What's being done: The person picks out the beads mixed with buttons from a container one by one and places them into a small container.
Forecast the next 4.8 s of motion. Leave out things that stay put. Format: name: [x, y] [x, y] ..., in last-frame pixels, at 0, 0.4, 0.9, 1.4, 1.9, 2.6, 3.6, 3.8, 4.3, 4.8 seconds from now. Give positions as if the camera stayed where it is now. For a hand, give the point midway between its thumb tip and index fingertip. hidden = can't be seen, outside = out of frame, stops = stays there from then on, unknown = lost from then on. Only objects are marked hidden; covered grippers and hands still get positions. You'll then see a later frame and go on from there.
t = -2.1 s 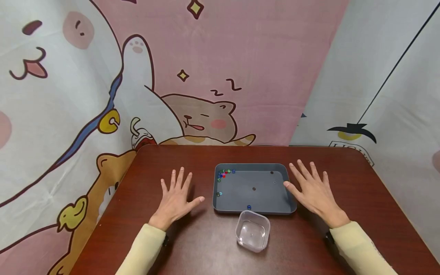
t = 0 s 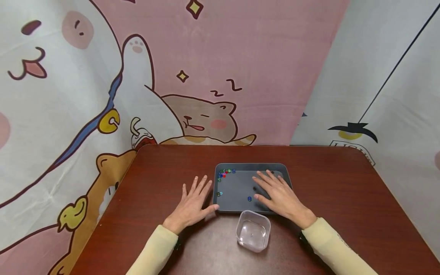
blue glass bead: [250, 199] [250, 199] [250, 199] [250, 199] [248, 202] [252, 196] [259, 205] [259, 212] [256, 225] [252, 225]
right hand: [259, 188] [258, 193] [257, 198] [255, 202] [252, 204] [257, 197] [264, 209] [263, 215] [261, 227] [258, 210]

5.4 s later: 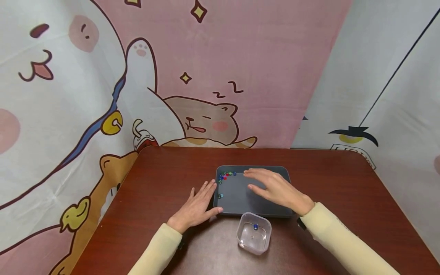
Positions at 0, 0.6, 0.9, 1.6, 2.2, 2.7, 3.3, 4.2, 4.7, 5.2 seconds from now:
blue glass bead: [234, 174] [234, 174] [234, 174] [234, 174] [236, 177] [236, 175] [241, 169] [252, 185] [254, 201] [255, 216]
right hand: [251, 183] [240, 177] [238, 176] [238, 176] [240, 178] [241, 176] [245, 171] [257, 189] [259, 204] [260, 218]

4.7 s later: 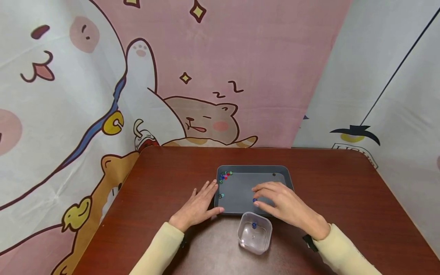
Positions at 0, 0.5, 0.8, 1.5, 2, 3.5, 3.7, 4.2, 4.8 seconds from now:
blue glass bead: [254, 200] [256, 215] [256, 221] [255, 228] stops
right hand: [259, 204] [260, 218] [260, 223] [259, 230] [260, 213] [236, 176] stops

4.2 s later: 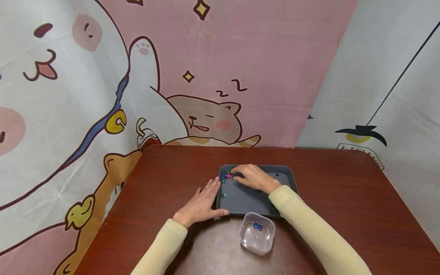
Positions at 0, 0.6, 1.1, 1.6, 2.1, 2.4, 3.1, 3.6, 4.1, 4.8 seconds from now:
green glass bead: [233, 173] [233, 173] [235, 178] [236, 175] [241, 171] [246, 174] [258, 190] [261, 209] [259, 223] [251, 244]
right hand: [237, 176] [237, 177] [238, 179] [239, 176] [244, 173] [249, 176] [263, 193] [264, 213] [262, 225] [257, 198]

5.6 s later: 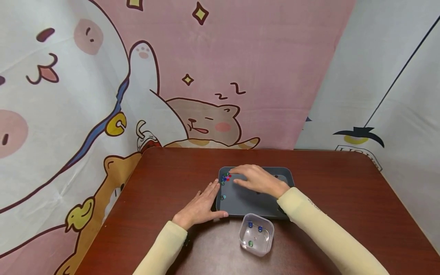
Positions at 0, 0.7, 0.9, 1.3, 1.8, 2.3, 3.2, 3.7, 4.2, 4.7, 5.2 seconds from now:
green glass bead: [228, 175] [228, 175] hidden hidden hidden hidden [228, 179] [234, 175] [241, 177] [244, 187] [248, 199]
right hand: [236, 178] [233, 177] [233, 177] [232, 178] [232, 181] [231, 184] [233, 180] [239, 176] [244, 178] [249, 189] [253, 201]

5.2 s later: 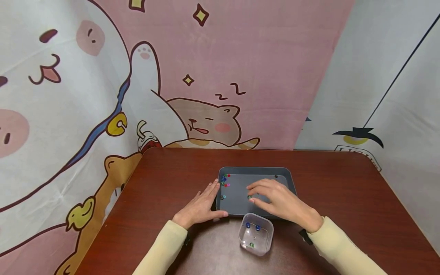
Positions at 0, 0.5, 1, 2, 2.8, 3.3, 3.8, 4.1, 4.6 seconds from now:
green glass bead: [249, 197] [253, 210] [256, 223] [258, 232] stops
right hand: [254, 200] [257, 214] [259, 225] [258, 219] [237, 192] [231, 193] [227, 195] [226, 198] [226, 199]

